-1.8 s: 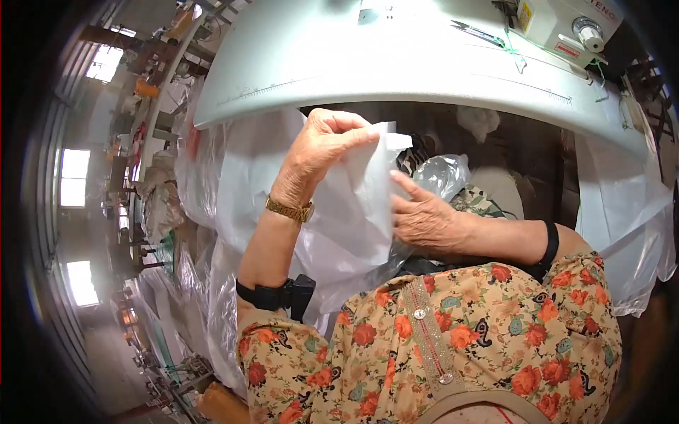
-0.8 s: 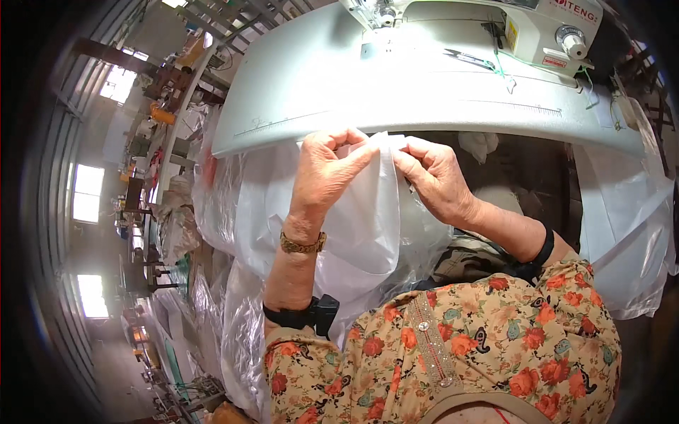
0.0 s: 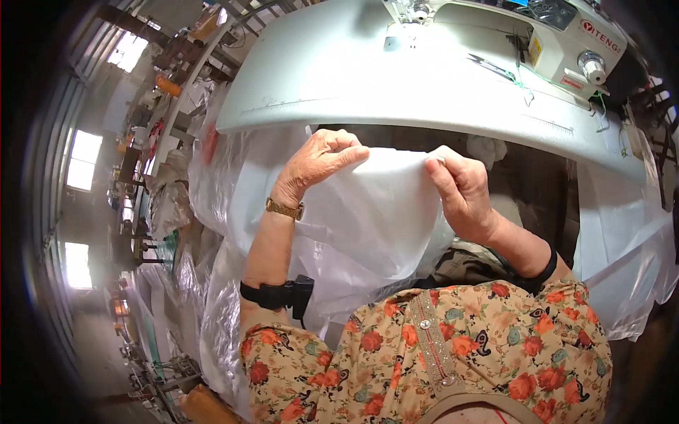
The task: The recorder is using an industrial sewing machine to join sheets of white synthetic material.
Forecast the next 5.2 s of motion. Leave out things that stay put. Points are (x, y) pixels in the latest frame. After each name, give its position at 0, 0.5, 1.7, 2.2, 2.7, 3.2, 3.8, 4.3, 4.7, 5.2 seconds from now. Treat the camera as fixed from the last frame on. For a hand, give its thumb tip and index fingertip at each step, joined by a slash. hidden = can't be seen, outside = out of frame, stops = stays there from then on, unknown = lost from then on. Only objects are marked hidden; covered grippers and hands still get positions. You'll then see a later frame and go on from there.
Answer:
white synthetic sheet with clear plastic liner: (355, 217) (339, 182) (358, 181) (346, 132) (374, 162) (367, 159) (371, 155) (390, 162) (379, 176) (369, 185)
left hand: (367, 153)/(357, 159) (201, 124)/(166, 100) (399, 68)/(401, 78) outside (380, 51)/(378, 60) (375, 45)/(379, 48) (382, 48)/(380, 52) (410, 64)/(408, 68) (418, 69)/(412, 78) (423, 78)/(406, 96)
right hand: (429, 165)/(425, 174) (486, 72)/(468, 92) (413, 97)/(395, 103) (416, 94)/(397, 100) (433, 130)/(440, 119) (413, 146)/(411, 153) (447, 135)/(443, 119) (430, 73)/(401, 73) (428, 114)/(428, 89) (429, 122)/(435, 89)

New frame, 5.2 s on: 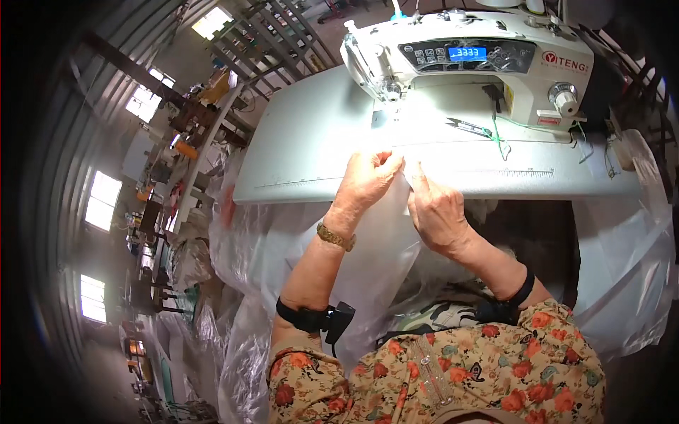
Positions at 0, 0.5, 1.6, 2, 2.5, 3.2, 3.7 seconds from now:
white synthetic sheet with clear plastic liner: (366, 254) (368, 242) (329, 223) (318, 223) (318, 223) (319, 214) (316, 206)
left hand: (403, 156)/(392, 173) (398, 145)/(397, 156) (405, 122)/(399, 126) (399, 127)/(394, 127) (401, 157)/(396, 133) (395, 143)/(397, 134) (395, 140)/(396, 133)
right hand: (413, 194)/(415, 163) (406, 152)/(405, 178) (415, 129)/(411, 127) (412, 137)/(408, 132) (405, 137)/(402, 128) (408, 126)/(411, 124) (410, 103)/(407, 102)

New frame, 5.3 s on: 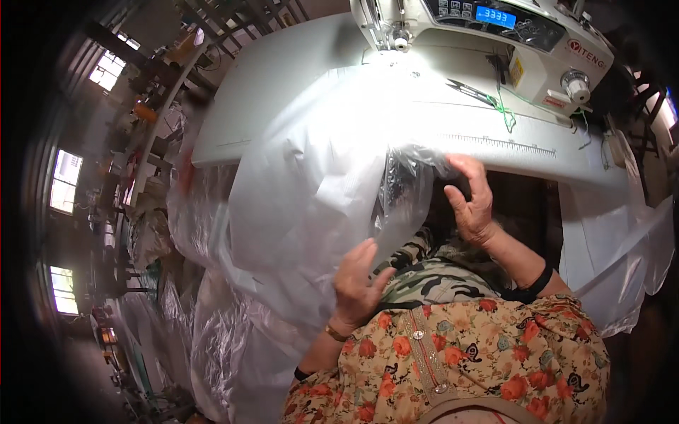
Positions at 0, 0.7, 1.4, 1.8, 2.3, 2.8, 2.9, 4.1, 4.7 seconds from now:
white synthetic sheet with clear plastic liner: (313, 191) (324, 194) (310, 199) (313, 173) (343, 188) (342, 191) (343, 192) (318, 217) (317, 221)
left hand: (388, 271)/(373, 241) (314, 296)/(310, 299) (282, 279)/(273, 262) (311, 221)/(290, 196) (307, 206)/(293, 193) (321, 182)/(304, 175) (325, 180)/(309, 174) (387, 233)/(386, 223) (375, 225)/(383, 224)
right hand: (445, 186)/(453, 161) (402, 283)/(401, 290) (368, 192)/(356, 187) (357, 211)/(359, 209) (456, 207)/(452, 217) (448, 196)/(455, 186) (442, 196)/(449, 191) (399, 262)/(410, 258) (385, 287)/(390, 282)

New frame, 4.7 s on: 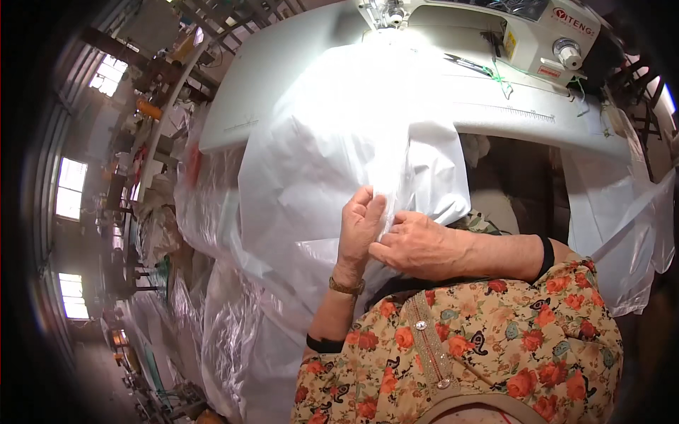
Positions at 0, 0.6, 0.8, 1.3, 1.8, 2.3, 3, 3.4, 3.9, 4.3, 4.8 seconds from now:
white synthetic sheet with clear plastic liner: (318, 185) (319, 174) (316, 168) (314, 174) (312, 186) (310, 189) (299, 139) (296, 176) (291, 207) (287, 215) (288, 215)
left hand: (378, 194)/(386, 194) (357, 186)/(362, 188) (362, 185)/(368, 185) (380, 196)/(379, 200) (383, 202)/(381, 209) (383, 211)/(381, 211) (298, 171)/(300, 171) (346, 228)/(346, 229) (354, 218)/(351, 213) (356, 221)/(352, 216) (368, 220)/(342, 188)
right hand: (390, 258)/(395, 252) (379, 193)/(378, 205) (361, 201)/(358, 204) (450, 193)/(452, 188) (421, 232)/(430, 233) (395, 260)/(403, 252) (273, 195)/(268, 195) (375, 189)/(378, 186) (362, 169)/(361, 166) (372, 198)/(368, 190) (375, 207)/(372, 201)

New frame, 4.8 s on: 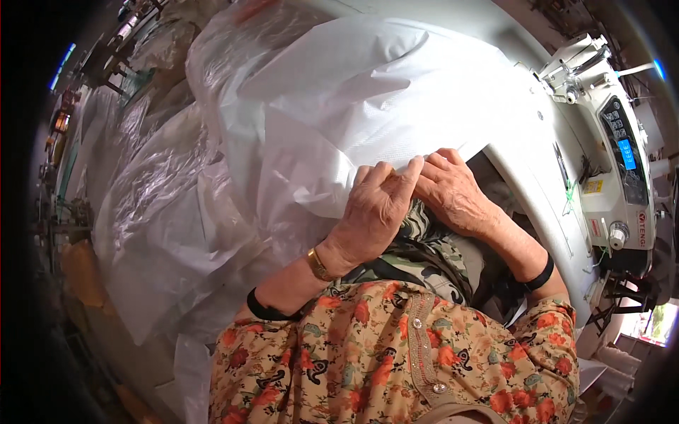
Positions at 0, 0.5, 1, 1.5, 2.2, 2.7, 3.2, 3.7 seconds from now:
white synthetic sheet with clear plastic liner: (334, 127) (357, 121) (389, 93) (387, 85) (397, 84) (421, 93) (423, 71) (403, 60)
left hand: (405, 200)/(420, 158) (402, 190)/(411, 164) (409, 182)/(416, 171) (393, 169)/(402, 160) (392, 186)/(403, 176) (423, 220)/(418, 220) (465, 162)/(456, 161) (505, 121)/(501, 124)
right hand: (415, 193)/(418, 186) (426, 172)/(437, 168) (449, 148)/(467, 140) (479, 126)/(492, 120) (496, 105)/(510, 104) (500, 120)/(513, 115) (499, 120)/(518, 106) (513, 120)/(516, 108)

